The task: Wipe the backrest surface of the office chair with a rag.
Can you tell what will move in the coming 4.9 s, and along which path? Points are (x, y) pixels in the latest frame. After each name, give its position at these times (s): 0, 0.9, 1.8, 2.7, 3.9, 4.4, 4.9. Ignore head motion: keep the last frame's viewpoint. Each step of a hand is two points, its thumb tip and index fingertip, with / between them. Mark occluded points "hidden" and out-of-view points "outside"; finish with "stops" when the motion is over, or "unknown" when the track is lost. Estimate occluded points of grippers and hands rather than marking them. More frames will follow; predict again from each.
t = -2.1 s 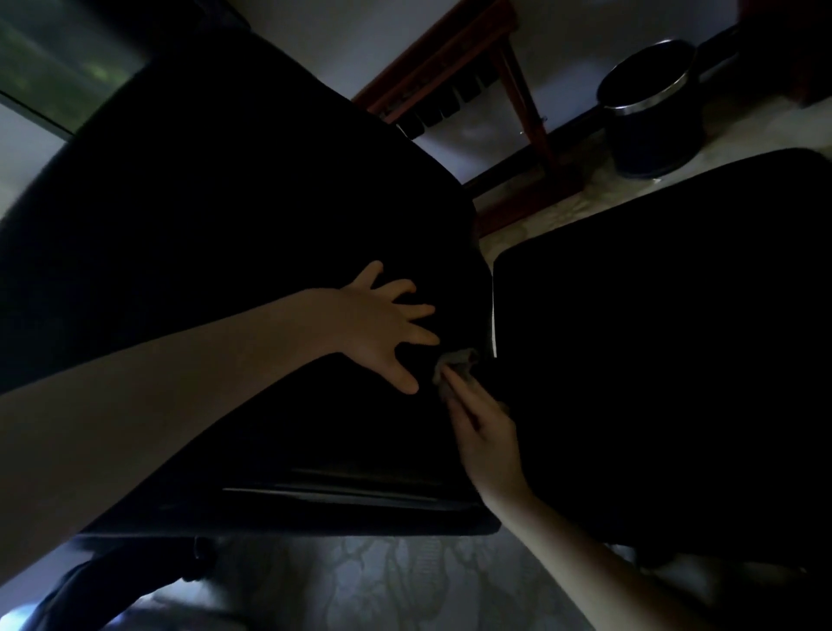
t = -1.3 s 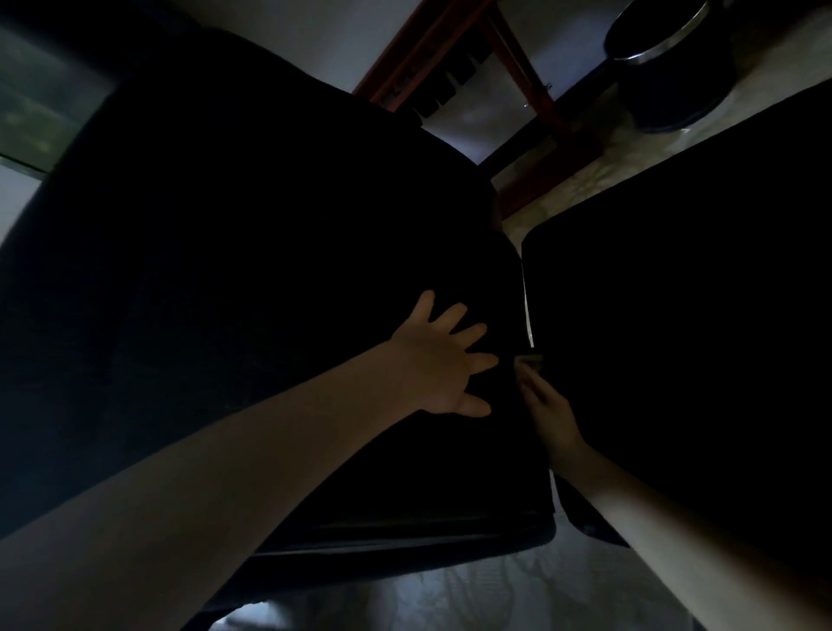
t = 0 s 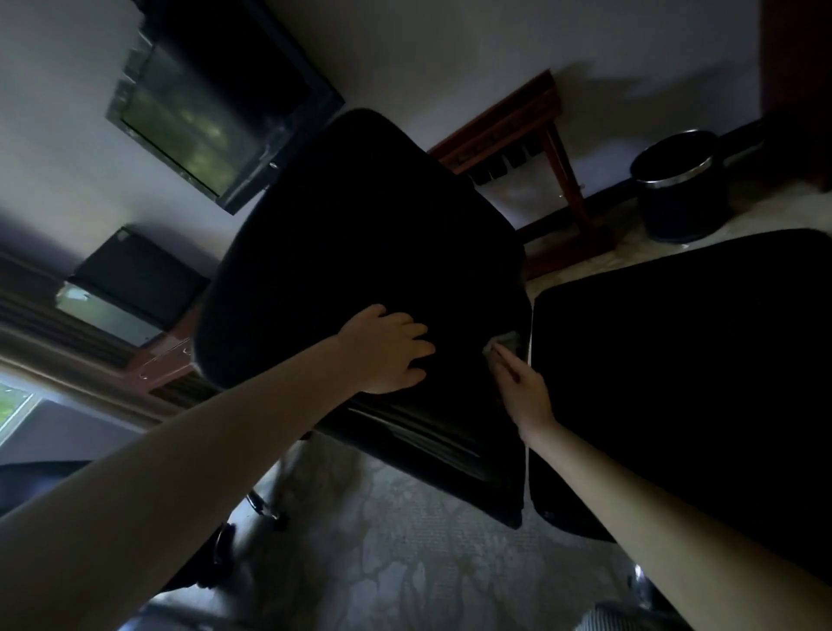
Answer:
small gray rag: (502, 345) (388, 350) (513, 536) outside outside (342, 574) (467, 562)
black office chair with chalk marks: (494, 338) (457, 383) outside outside outside outside (511, 583)
left hand: (430, 363)/(445, 331) (333, 346)/(278, 283) (319, 425)/(298, 391) (204, 448)/(276, 427) outside/(487, 630) (359, 594)/(318, 555) (469, 573)/(457, 543)
right hand: (494, 363)/(491, 343) (383, 381)/(363, 349) (475, 507)/(441, 490) outside/(407, 565) (475, 567)/(446, 570) (417, 510)/(378, 455) (382, 458)/(339, 396)

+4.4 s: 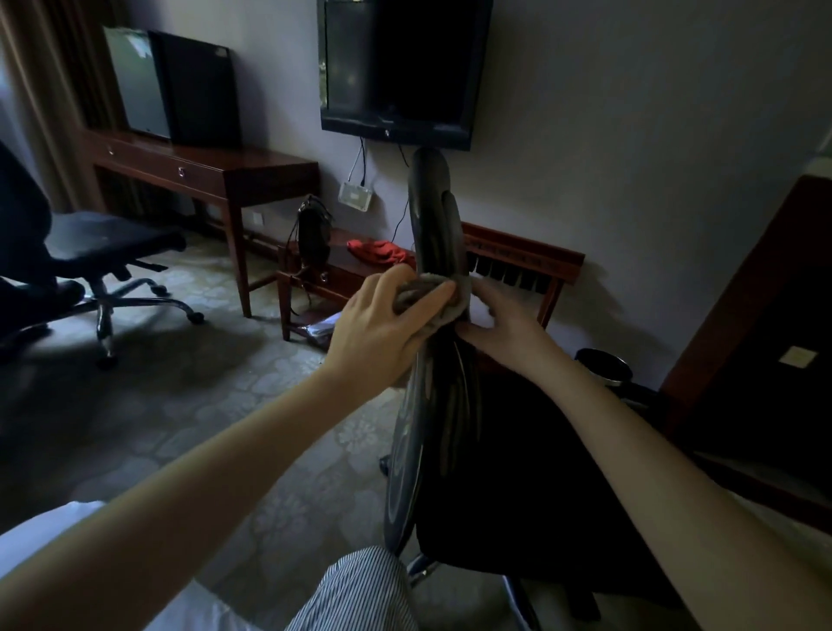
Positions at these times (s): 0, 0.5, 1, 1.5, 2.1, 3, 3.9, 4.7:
small gray rag: (438, 294) (417, 386) (400, 303) (392, 269) (400, 324) (424, 299) (419, 306) (399, 318)
black office chair with chalk marks: (481, 403) (460, 385) (448, 343) (445, 337) (453, 311) (465, 323) (467, 329) (450, 328)
left hand: (429, 311)/(443, 276) (410, 394)/(422, 371) (397, 320)/(400, 289) (396, 284)/(396, 254) (404, 342)/(397, 322) (427, 309)/(423, 289) (428, 315)/(418, 292) (409, 323)/(392, 307)
right hand: (450, 320)/(447, 288) (433, 298)/(435, 255) (432, 274)/(429, 231) (391, 241)/(364, 168) (382, 255)/(358, 170) (425, 294)/(423, 246) (440, 295)/(421, 250) (401, 312)/(421, 266)

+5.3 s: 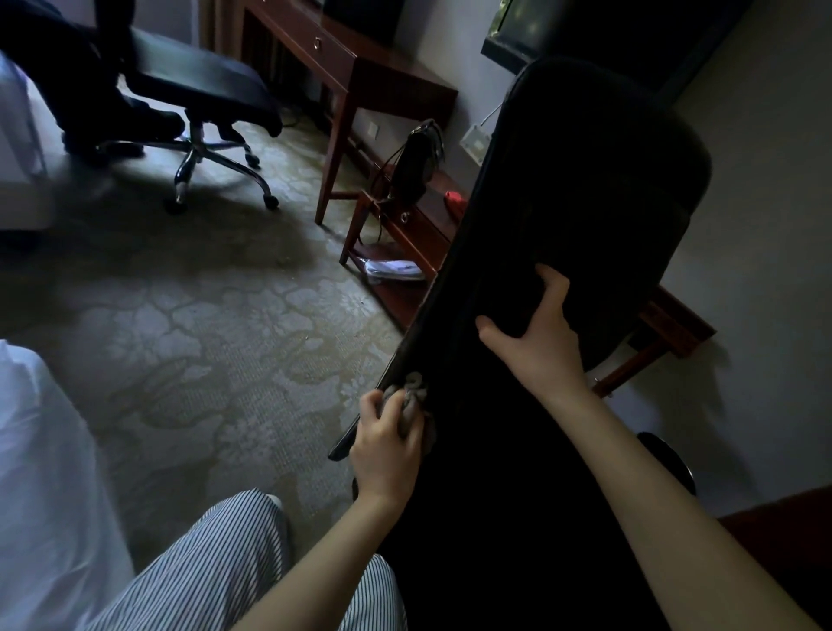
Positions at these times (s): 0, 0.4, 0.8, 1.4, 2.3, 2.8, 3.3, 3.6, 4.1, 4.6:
small gray rag: (408, 398) (421, 349) (438, 368) (386, 414) (379, 430) (460, 374) (411, 444) (456, 402) (410, 441) (383, 431)
black office chair with chalk marks: (520, 377) (525, 384) (529, 389) (527, 389) (527, 386) (528, 401) (533, 407) (534, 409) (525, 392) (525, 381)
left hand: (419, 404)/(408, 392) (428, 368)/(428, 340) (450, 383)/(451, 367) (396, 426)/(400, 412) (393, 453)/(384, 418) (466, 401)/(482, 372) (404, 480)/(414, 456) (456, 417)/(472, 406) (405, 456)/(424, 438) (395, 449)/(395, 419)
right hand: (476, 312)/(531, 259) (465, 338)/(537, 263) (467, 339)/(538, 264) (465, 334)/(538, 262) (464, 330)/(534, 268) (481, 329)/(532, 270) (496, 324)/(534, 275) (496, 321)/(534, 275) (497, 322)/(535, 283) (420, 419)/(483, 371)

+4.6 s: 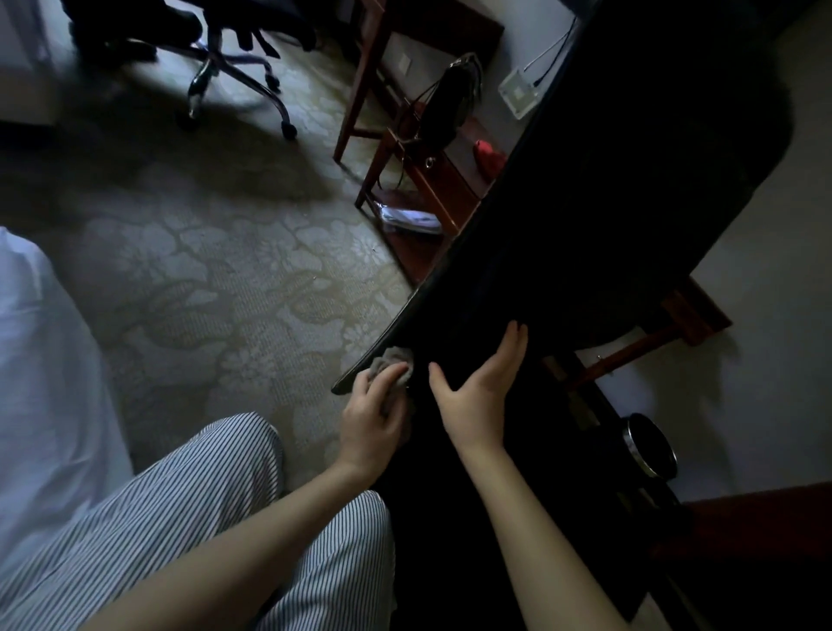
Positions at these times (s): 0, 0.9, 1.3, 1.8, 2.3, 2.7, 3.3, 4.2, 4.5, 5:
small gray rag: (391, 371) (404, 332) (410, 311) (363, 341) (559, 180) (422, 354) (410, 328) (367, 384) (320, 432) (367, 417)
black office chair with chalk marks: (546, 338) (534, 337) (539, 348) (530, 390) (530, 409) (530, 403) (521, 383) (504, 365) (505, 354) (495, 350)
left hand: (402, 389)/(405, 361) (397, 298)/(415, 293) (435, 285)/(449, 288) (417, 317)/(433, 318) (540, 224)/(579, 183) (413, 379)/(432, 363) (426, 346)/(408, 291) (387, 408)/(372, 353) (322, 435)/(313, 400) (366, 406)/(349, 376)
right hand: (430, 364)/(503, 323) (456, 375)/(508, 323) (462, 336)/(505, 272) (460, 349)/(497, 271) (494, 359)/(504, 290) (480, 369)/(485, 300) (454, 337)/(432, 291) (447, 312)/(438, 304) (402, 377)/(399, 361) (387, 369)/(390, 355)

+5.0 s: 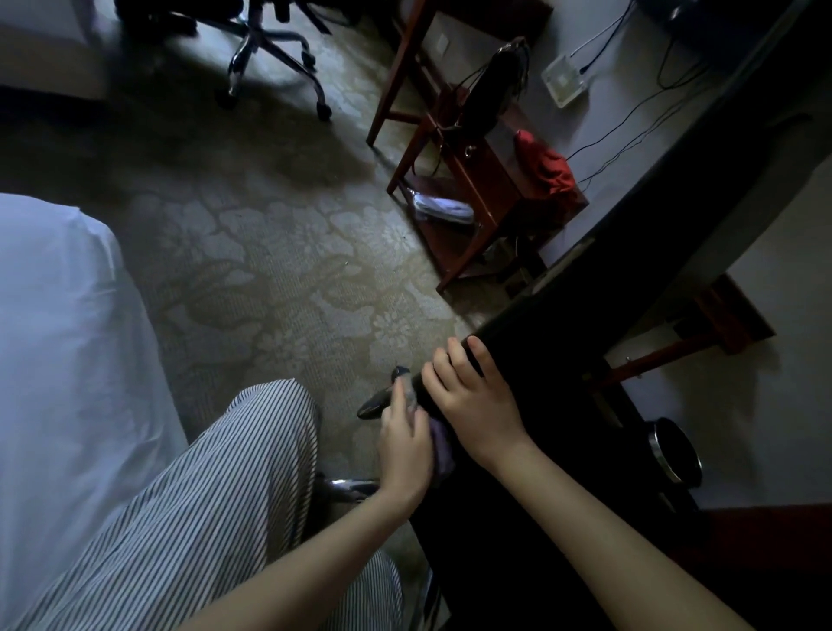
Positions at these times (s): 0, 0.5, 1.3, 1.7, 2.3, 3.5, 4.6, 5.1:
small gray rag: (419, 414) (368, 413) (408, 425) (383, 407) (409, 424) (493, 417) outside outside
black office chair with chalk marks: (559, 358) (553, 363) (546, 367) (546, 373) (559, 379) (561, 456) (691, 569) outside
left hand: (419, 403)/(401, 371) (381, 424)/(368, 383) (405, 417)/(387, 382) (381, 409)/(373, 375) (411, 413)/(403, 373) (509, 391)/(538, 344) outside outside
right hand: (447, 369)/(447, 354) (448, 369)/(447, 357) (426, 393)/(431, 370) (429, 382)/(433, 362) (424, 389)/(426, 366) (509, 529)/(504, 459) outside outside

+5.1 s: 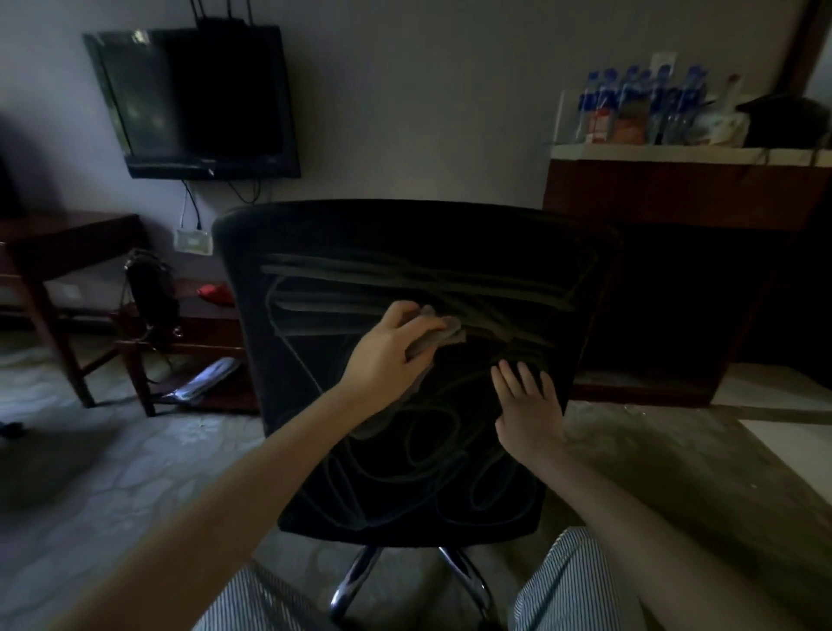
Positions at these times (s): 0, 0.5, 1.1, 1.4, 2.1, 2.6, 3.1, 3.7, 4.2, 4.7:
small gray rag: (437, 336) (439, 215) (409, 309) (410, 232) (362, 244) (351, 336) (265, 282) (374, 235) (253, 202) (329, 202)
black office chair with chalk marks: (410, 377) (439, 380) (444, 365) (445, 367) (442, 365) (435, 355) (415, 352) (404, 344) (396, 331) (393, 333)
left hand: (437, 344)/(442, 317) (423, 235)/(445, 220) (425, 320)/(433, 318) (410, 240)/(426, 237) (359, 247)/(373, 245) (355, 339)/(362, 334) (275, 280)/(264, 273) (384, 246)/(383, 237) (262, 186)/(261, 188) (341, 209)/(333, 195)
right hand: (496, 403)/(497, 355) (468, 323)/(466, 277) (436, 341)/(476, 252) (441, 344)/(476, 250) (447, 335)/(485, 250) (432, 343)/(460, 251) (401, 322)/(391, 264) (433, 229)/(430, 207) (397, 216)/(394, 191) (387, 227)/(373, 176)

